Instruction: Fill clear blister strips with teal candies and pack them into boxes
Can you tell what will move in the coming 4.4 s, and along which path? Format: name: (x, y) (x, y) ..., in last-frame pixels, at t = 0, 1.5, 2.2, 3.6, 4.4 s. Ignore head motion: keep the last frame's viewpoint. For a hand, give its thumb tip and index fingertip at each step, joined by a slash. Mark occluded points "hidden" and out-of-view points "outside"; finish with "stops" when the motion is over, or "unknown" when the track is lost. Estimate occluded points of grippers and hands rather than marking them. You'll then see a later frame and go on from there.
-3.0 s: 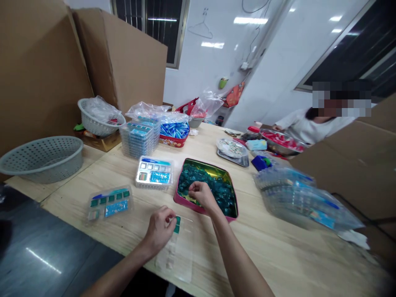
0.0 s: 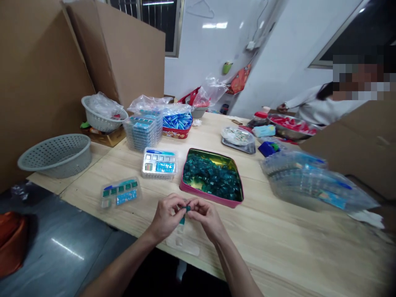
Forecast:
clear blister strip: (184, 232) (184, 232) (184, 232) (184, 232) (178, 214)
teal candy: (187, 208) (181, 230) (181, 230) hidden (171, 211)
teal candy: hidden hidden (190, 208) (178, 240) (162, 210)
left hand: (185, 208)/(189, 211) (175, 227)/(182, 231) (186, 208)/(189, 204) (173, 238)/(180, 242) (158, 219)/(163, 201)
right hand: (187, 214)/(190, 211) (203, 193)/(199, 195) (191, 213)/(193, 209) (186, 234)/(182, 238) (197, 225)/(193, 214)

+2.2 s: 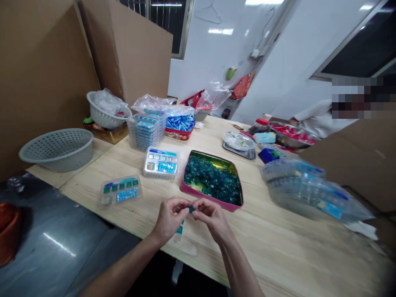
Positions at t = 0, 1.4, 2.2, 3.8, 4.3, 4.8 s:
clear blister strip: (184, 234) (184, 234) (179, 214) (115, 187) (134, 184) (134, 184)
clear pack with blue contents: (121, 191) (121, 191) (121, 191) (116, 190) (130, 188) (130, 188)
teal candy: (179, 231) hidden (171, 211) hidden hidden hidden
teal candy: (191, 209) (177, 241) (163, 210) hidden hidden hidden
left hand: (187, 209)/(190, 205) (172, 238)/(179, 243) (158, 218)/(164, 201) (100, 190)/(100, 190) unknown
right hand: (192, 214)/(194, 210) (185, 235)/(181, 238) (198, 226)/(195, 215) (132, 187)/(134, 177) (242, 222)/(246, 210) (277, 257)/(281, 248)

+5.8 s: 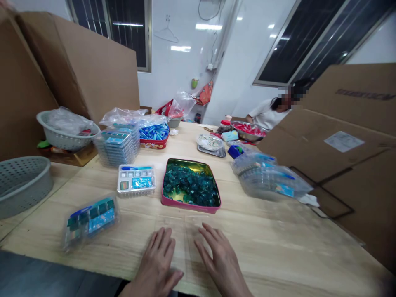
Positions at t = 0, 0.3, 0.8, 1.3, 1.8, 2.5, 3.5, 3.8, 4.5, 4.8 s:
clear blister strip: (170, 246) (163, 252) stops
teal candy: hidden hidden (170, 212) (166, 225) (161, 222) stops
teal candy: hidden hidden hidden hidden hidden (172, 216) (164, 229) (165, 230) hidden hidden
teal candy: hidden hidden hidden hidden hidden hidden hidden hidden (182, 195) (171, 215)
left hand: (176, 272)/(177, 241) (176, 272)/(175, 243) (168, 220)/(170, 208) (165, 221)/(166, 221) (165, 216)/(166, 225) (173, 217)/(172, 214) (159, 228)/(163, 227) (159, 227)/(165, 230) (164, 224)/(166, 226) (171, 220)/(170, 220)
right hand: (197, 239)/(193, 228) (184, 187)/(176, 182) (175, 210)/(178, 213) (170, 223)/(172, 222) (181, 192)/(177, 192) (173, 220)/(174, 216) (167, 231)/(169, 230) (172, 232)/(167, 235) (182, 198)/(180, 196) (173, 220)/(174, 211)

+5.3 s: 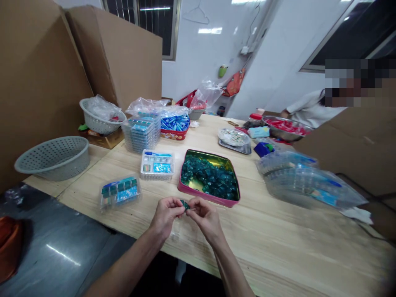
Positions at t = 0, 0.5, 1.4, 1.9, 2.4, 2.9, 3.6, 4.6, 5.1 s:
teal candy: (185, 205) (179, 217) stops
teal candy: hidden hidden hidden hidden (202, 183) (186, 220) (181, 228) (178, 225) (178, 225)
left hand: (187, 209)/(183, 208) (178, 213)/(177, 211) (181, 217)/(182, 218) (180, 218)/(183, 218) (175, 219)/(182, 220) (189, 218)/(188, 213) (178, 224)/(181, 220) (179, 220)/(185, 216) (182, 217)/(185, 213)
right hand: (185, 211)/(189, 208) (181, 220)/(185, 216) (189, 215)/(184, 218) (207, 187)/(202, 188) (205, 187)/(202, 188) (188, 217)/(193, 215) (185, 228)/(189, 226) (190, 210)/(184, 210) (212, 182)/(210, 179)

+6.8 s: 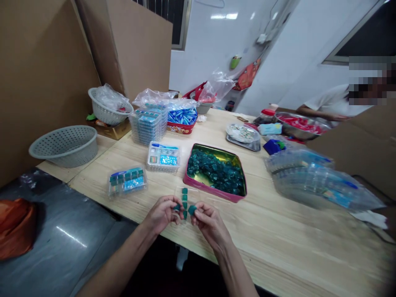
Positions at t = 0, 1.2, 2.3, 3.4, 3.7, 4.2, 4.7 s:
teal candy: (192, 210) (184, 223) stops
teal candy: (177, 208) (181, 211) (229, 211) (219, 208) stops
left hand: (180, 207)/(182, 207) (177, 187)/(187, 196) (225, 211)/(224, 206) (211, 206)/(214, 207) (213, 207)/(217, 212) (213, 209)/(217, 214) (224, 198)/(226, 196)
right hand: (194, 211)/(195, 210) (192, 216)/(187, 215) (227, 211)/(227, 212) (223, 210)/(215, 212) (224, 211)/(218, 210) (238, 193)/(232, 193) (229, 192)/(228, 188)

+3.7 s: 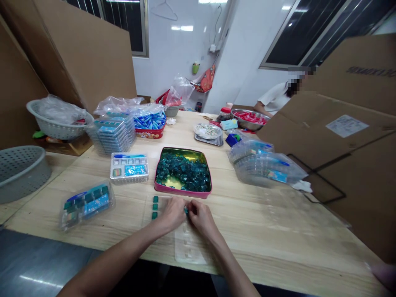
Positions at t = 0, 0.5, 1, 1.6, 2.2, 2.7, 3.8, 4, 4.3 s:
teal candy: hidden hidden (190, 190) (188, 212) (186, 218) stops
teal candy: hidden hidden hidden hidden hidden (193, 188) (187, 212) (189, 216) (186, 228)
left hand: (183, 209)/(187, 213) (183, 211)/(187, 216) (188, 200)/(190, 197) (190, 212)/(186, 209) (182, 218)/(187, 219) (181, 218)/(186, 222) (190, 215)/(184, 214) (190, 219)/(185, 215) (181, 225)/(184, 224)
right hand: (193, 211)/(188, 211) (201, 191)/(197, 192) (193, 192)/(192, 188) (189, 213)/(190, 208) (191, 218)/(190, 219) (195, 189)/(190, 190) (188, 211)/(193, 213) (190, 213)/(196, 214) (191, 225)/(194, 224)

